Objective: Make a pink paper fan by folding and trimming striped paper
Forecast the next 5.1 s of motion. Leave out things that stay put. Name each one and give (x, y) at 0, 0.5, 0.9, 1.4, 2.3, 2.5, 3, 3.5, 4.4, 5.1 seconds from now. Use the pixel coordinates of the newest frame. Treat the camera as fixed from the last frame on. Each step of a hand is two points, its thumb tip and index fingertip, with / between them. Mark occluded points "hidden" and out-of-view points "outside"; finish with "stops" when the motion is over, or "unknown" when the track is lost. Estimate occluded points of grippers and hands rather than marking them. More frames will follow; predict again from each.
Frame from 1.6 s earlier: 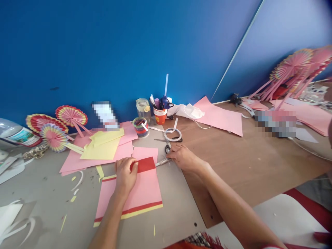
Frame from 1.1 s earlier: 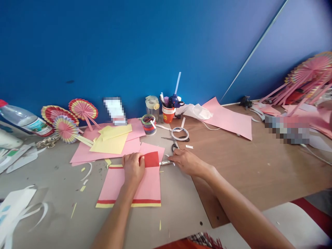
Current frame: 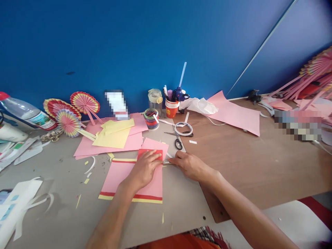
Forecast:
pink sheet with red and yellow stripes: (132, 181) (132, 181) (132, 181) (132, 181) (132, 181) (132, 181) (132, 181) (133, 188) (137, 192) (133, 193)
silver utility knife: (168, 163) (170, 163) (169, 163) (169, 165) (162, 166) (161, 166) (154, 165) (154, 171) (188, 148) (188, 148)
small red paper piece: (151, 154) (150, 156) (150, 156) (150, 156) (150, 156) (150, 156) (150, 156) (150, 156) (148, 162) (156, 143)
small pink paper piece: (156, 145) (156, 145) (156, 145) (156, 145) (156, 145) (156, 145) (156, 145) (156, 145) (149, 149) (155, 145)
left hand: (152, 163)/(163, 162) (155, 165)/(163, 158) (157, 168)/(163, 158) (158, 169)/(163, 159) (156, 172)/(160, 157) (150, 176)/(155, 160) (151, 178)/(153, 160) (150, 182)/(152, 157) (139, 171)/(140, 159) (137, 173)/(135, 170)
right hand: (178, 162)/(169, 161) (182, 163)/(172, 162) (180, 164)/(170, 161) (182, 167)/(172, 164) (173, 168)/(163, 164) (175, 168)/(163, 164) (166, 168)/(158, 165) (168, 172)/(157, 170) (157, 158)/(152, 149) (169, 169)/(161, 166)

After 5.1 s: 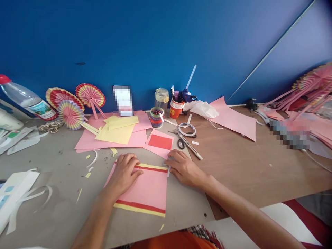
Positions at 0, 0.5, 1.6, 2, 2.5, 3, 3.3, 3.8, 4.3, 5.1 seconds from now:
pink sheet with red and yellow stripes: (140, 187) (139, 185) (140, 184) (144, 181) (144, 182) (145, 183) (144, 183) (144, 183) (141, 185) (158, 150)
left hand: (140, 169)/(138, 166) (137, 166)/(136, 166) (150, 154)/(149, 157) (152, 154)/(152, 157) (152, 154)/(153, 158) (153, 155)/(153, 158) (153, 154)/(153, 158) (152, 155)/(154, 158) (148, 152)/(148, 152) (135, 144)/(134, 142)
right hand: (173, 167)/(165, 164) (174, 163)/(166, 161) (166, 148)/(170, 155) (161, 153)/(157, 153) (157, 156)/(157, 154) (166, 148)/(163, 151) (162, 155)/(157, 156) (159, 152)/(156, 154) (161, 161)/(162, 162) (174, 136)/(172, 140)

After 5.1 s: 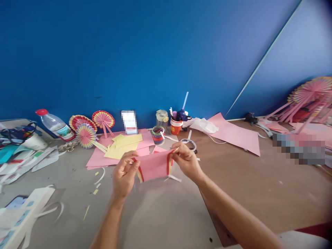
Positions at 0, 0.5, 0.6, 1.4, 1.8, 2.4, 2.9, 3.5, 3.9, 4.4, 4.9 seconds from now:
pink sheet with red and yellow stripes: (154, 166) (159, 185) (160, 186) (159, 185) (160, 186) (160, 186) (162, 180) (167, 175) (179, 186) (159, 191) (164, 183)
left hand: (138, 161)/(137, 159) (139, 198)/(149, 198) (139, 200)/(149, 199) (143, 212)/(150, 211) (147, 216)/(151, 218) (145, 218)/(150, 222) (148, 211)/(155, 212) (184, 202)/(186, 203) (186, 220)/(193, 216) (132, 159)/(143, 156) (148, 157)/(142, 147)
right hand: (171, 153)/(170, 157) (180, 186)/(174, 191) (177, 188)/(175, 193) (176, 208)/(176, 210) (180, 209)/(179, 214) (180, 209)/(180, 216) (173, 191)/(170, 186) (160, 185)/(161, 182) (165, 182)/(160, 176) (176, 179)/(173, 167) (174, 173)/(168, 169)

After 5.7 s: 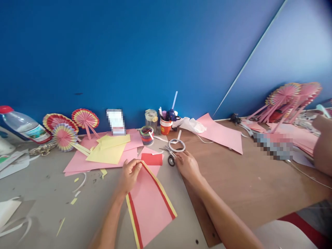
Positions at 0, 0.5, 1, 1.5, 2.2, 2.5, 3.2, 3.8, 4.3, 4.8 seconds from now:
silver utility knife: (174, 154) (168, 163) (168, 173) (167, 172) (171, 159) (169, 166) (170, 163) (168, 139) (168, 137) hidden
white tape roll: (177, 145) (177, 145) (177, 145) (177, 145) (177, 145) (177, 145) (177, 145) (177, 145) (175, 145) (167, 136)
left hand: (142, 164)/(143, 165) (144, 165)/(146, 168) (145, 166)/(146, 169) (144, 166)/(147, 169) (144, 167)/(146, 170) stops
right hand: (177, 158)/(175, 155) (171, 167)/(169, 160) (179, 157)/(175, 156) (164, 170)/(167, 169) (168, 154)/(166, 158) (164, 168)/(163, 158) (165, 168)/(166, 156) (163, 143)/(163, 139) (180, 153)/(177, 153) (168, 142)/(166, 141)

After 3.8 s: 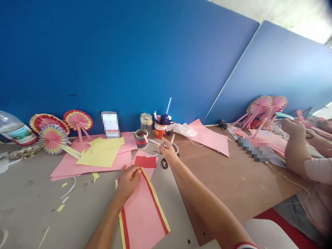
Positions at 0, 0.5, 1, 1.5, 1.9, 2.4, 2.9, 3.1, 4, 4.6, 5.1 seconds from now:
pink sheet with red and yellow stripes: (142, 210) (142, 211) (142, 211) (142, 212) (144, 215) (143, 219) (128, 218) (128, 214) (146, 215) stops
black-handled scissors: (164, 160) (164, 160) (164, 160) (165, 160) (170, 164) (176, 170) (155, 177) (156, 184) (151, 182) stops
white tape roll: (173, 149) (169, 149) (162, 140) (160, 143) stops
left hand: (140, 170)/(142, 174) (140, 170)/(142, 175) (140, 171)/(142, 175) (141, 171)/(143, 175) (140, 172)/(143, 175) (140, 173)/(144, 172) (136, 170)/(137, 170) (134, 169)/(135, 167) (137, 169)/(133, 161) stops
right hand: (158, 147)/(158, 142) (174, 156)/(171, 156) (163, 146)/(160, 145) (168, 165)/(168, 157) (176, 171)/(173, 165) (175, 177)/(173, 166) (154, 186)/(152, 174) (154, 189)/(153, 181) (150, 185)/(148, 184) stops

